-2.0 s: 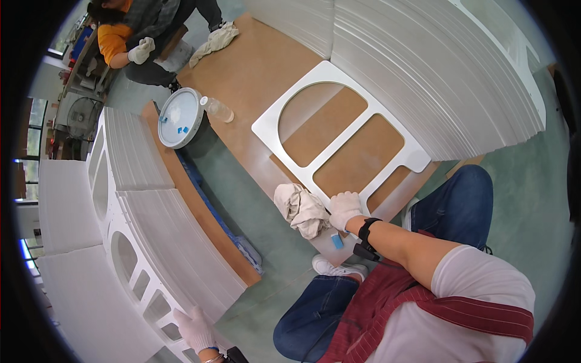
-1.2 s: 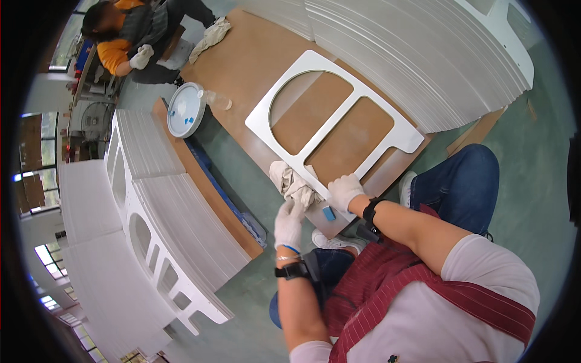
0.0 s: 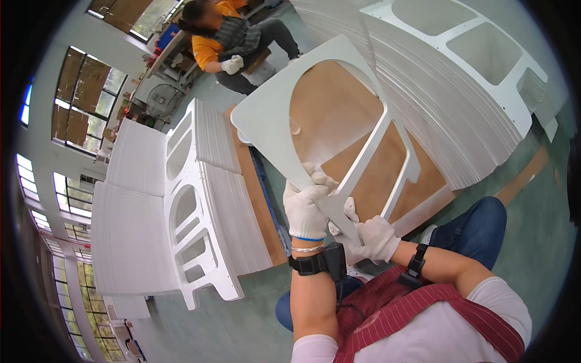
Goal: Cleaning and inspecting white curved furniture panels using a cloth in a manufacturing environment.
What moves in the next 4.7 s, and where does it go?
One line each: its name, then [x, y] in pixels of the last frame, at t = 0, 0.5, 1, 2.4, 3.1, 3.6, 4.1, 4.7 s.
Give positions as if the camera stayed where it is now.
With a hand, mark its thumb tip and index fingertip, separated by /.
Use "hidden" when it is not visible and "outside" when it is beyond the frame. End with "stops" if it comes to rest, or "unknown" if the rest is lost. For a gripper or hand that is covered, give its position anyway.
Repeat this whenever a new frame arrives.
white panel with arched cutouts: [365, 152] [386, 152] [384, 200] [382, 199] [370, 212] [343, 229] [345, 200] [231, 177]
left hand: [325, 190]/[313, 168] [353, 218]/[345, 195] [345, 260]/[348, 250] [352, 266]/[350, 254] [336, 268]/[334, 259] [329, 276]/[327, 269] [262, 275]/[284, 280] [207, 289]/[228, 293]
right hand: [353, 247]/[364, 238] [329, 258]/[312, 239] [368, 93]/[377, 112] [379, 241]/[396, 238] [400, 143]/[394, 152] [385, 108]/[384, 102] [396, 103]/[382, 110] [386, 252]/[369, 253]

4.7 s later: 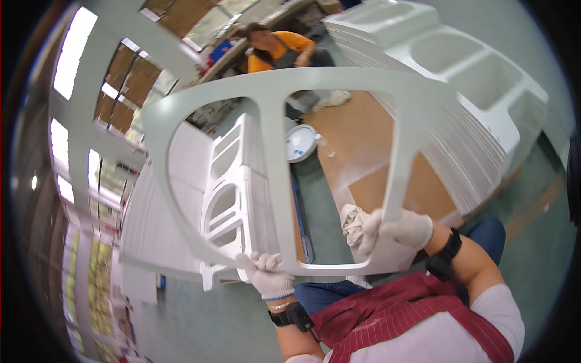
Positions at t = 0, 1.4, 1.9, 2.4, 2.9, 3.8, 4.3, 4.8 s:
white panel with arched cutouts: [277, 172] [216, 226] [219, 229] stops
white panel with arched cutouts: [465, 64] [465, 64] [465, 64] [465, 64] [465, 64] [465, 64] [469, 71] [457, 129]
left hand: [237, 255]/[253, 261] [229, 275]/[234, 270] [244, 277]/[242, 273] [258, 267]/[236, 271] [262, 270]/[241, 266] [261, 275]/[237, 267] [323, 245]/[302, 224] [420, 165]/[431, 171]
right hand: [378, 234]/[366, 234] [233, 268]/[247, 255] [232, 265]/[241, 257] [277, 263]/[283, 253] [292, 260]/[299, 253] [330, 229]/[335, 220] [473, 133]/[482, 127] [430, 248]/[450, 227]

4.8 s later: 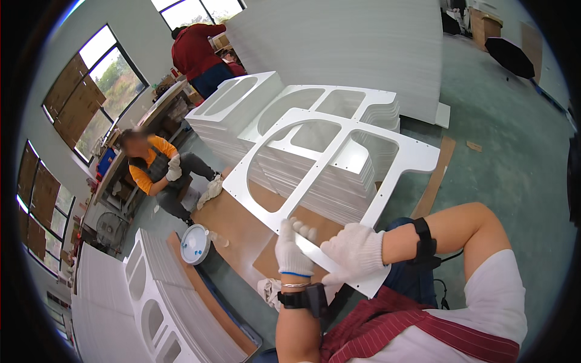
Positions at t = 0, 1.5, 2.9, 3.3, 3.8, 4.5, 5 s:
white panel with arched cutouts: [313, 172] [236, 273] [240, 273] [268, 261] [252, 296] [255, 294] [262, 303]
left hand: [286, 221]/[298, 220] [216, 309]/[211, 301] [250, 359]/[251, 358] [273, 352]/[265, 346] outside outside [286, 360]/[273, 357]
right hand: [329, 279]/[340, 253] [300, 321]/[302, 317] [245, 342]/[218, 327] outside/[148, 361] [184, 221]/[188, 215] [291, 178]/[293, 162] [174, 329]/[149, 306]

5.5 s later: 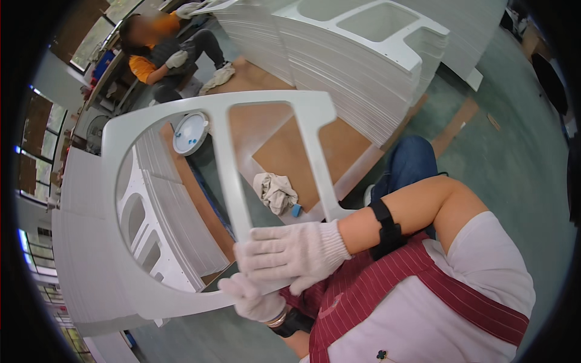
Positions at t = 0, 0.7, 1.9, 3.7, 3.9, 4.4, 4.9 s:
white panel with arched cutouts: [227, 177] [154, 219] [112, 206] [138, 249] stops
white panel with arched cutouts: [354, 11] [354, 11] [354, 11] [354, 11] [354, 11] [360, 15] [368, 59]
left hand: [255, 284]/[243, 271] [209, 301]/[198, 306] [169, 262]/[156, 242] [183, 255]/[176, 260] [179, 253]/[168, 251] [278, 168]/[255, 155] [319, 97]/[332, 105]
right hand: [296, 288]/[257, 272] [372, 165]/[365, 129] [147, 199]/[152, 205] [296, 157]/[294, 160] [323, 106]/[318, 97] [372, 73]/[378, 64] [379, 175]/[380, 155]

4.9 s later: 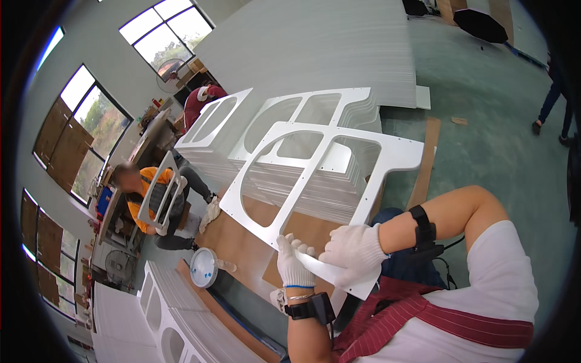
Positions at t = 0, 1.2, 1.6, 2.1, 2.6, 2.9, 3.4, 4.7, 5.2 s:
white panel with arched cutouts: [304, 181] [254, 284] [177, 285] [233, 251] [279, 241] [344, 212] [379, 192] [406, 235] [401, 235]
left hand: [277, 237]/[291, 236] outside/[245, 362] [233, 332]/[218, 327] [309, 277]/[272, 261] [264, 299]/[267, 302] [285, 275]/[288, 278] [312, 261]/[313, 263] [320, 272]/[315, 272] [321, 273]/[315, 273]
right hand: [341, 281]/[341, 261] [122, 163]/[136, 131] [294, 348]/[256, 327] [315, 289]/[305, 275] [375, 281]/[359, 271] [419, 270]/[412, 256] [463, 207]/[456, 212] [482, 213]/[471, 228] [480, 213]/[467, 222]

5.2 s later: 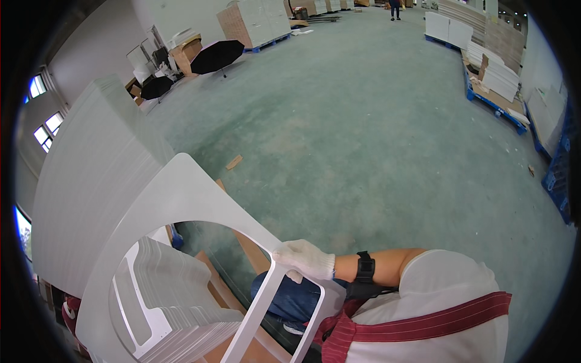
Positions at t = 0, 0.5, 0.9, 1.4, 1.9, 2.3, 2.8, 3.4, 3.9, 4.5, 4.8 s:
white panel with arched cutouts: [254, 318] [255, 314] [258, 311] [257, 346] outside outside outside outside hidden hidden hidden
right hand: [275, 252]/[277, 265] [275, 252]/[277, 267] [276, 253]/[277, 266] [262, 264]/[268, 274] [196, 291]/[211, 300] [110, 300]/[120, 304] unknown

